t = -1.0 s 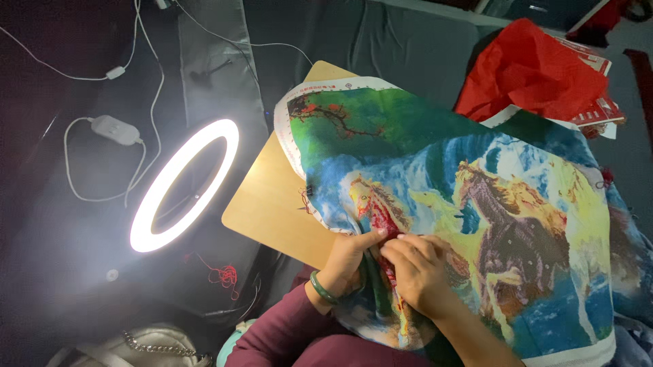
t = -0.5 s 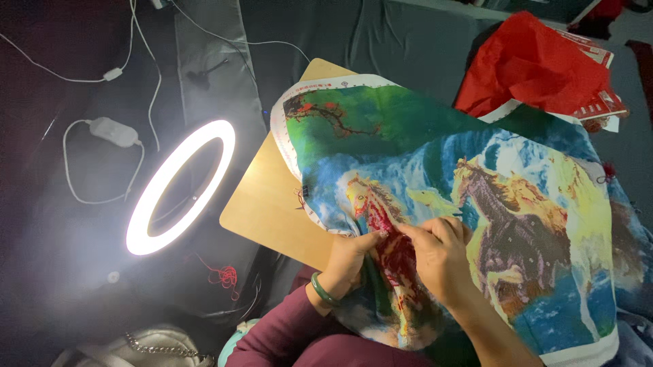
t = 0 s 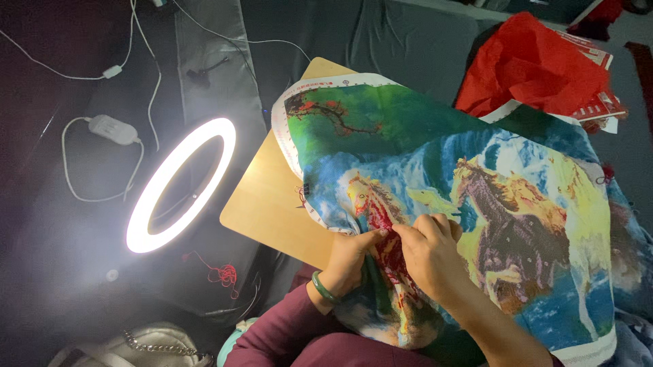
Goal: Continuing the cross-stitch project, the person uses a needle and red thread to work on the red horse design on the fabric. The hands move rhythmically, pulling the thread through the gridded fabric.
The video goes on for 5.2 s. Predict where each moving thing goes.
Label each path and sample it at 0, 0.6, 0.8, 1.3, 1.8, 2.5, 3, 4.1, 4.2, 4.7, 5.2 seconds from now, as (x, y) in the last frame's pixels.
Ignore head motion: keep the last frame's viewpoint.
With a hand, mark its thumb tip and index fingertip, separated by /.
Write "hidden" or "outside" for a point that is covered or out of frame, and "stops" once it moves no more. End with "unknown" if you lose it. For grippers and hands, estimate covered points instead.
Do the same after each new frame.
needle with red thread: (392, 227) (392, 226) (392, 225) (395, 228) (389, 224) (436, 237) (450, 207) (394, 226) stops
left hand: (393, 219)/(369, 235) (396, 219)/(367, 236) (398, 215)/(370, 234) (388, 213)/(372, 218) (399, 218)/(377, 226) (376, 224)/(358, 195) (378, 222)/(371, 211) (381, 220)/(374, 222) (381, 228)/(374, 230) (383, 217)/(374, 226) (385, 211)/(374, 223)
right hand: (405, 231)/(397, 232) (402, 233)/(396, 232) (406, 231)/(399, 231) (402, 225)/(402, 230) (393, 228)/(389, 219) (447, 233)/(443, 241) (459, 208)/(449, 201) (404, 231)/(400, 231) (403, 229)/(400, 230) (401, 227)/(400, 230) (407, 227)/(404, 236)

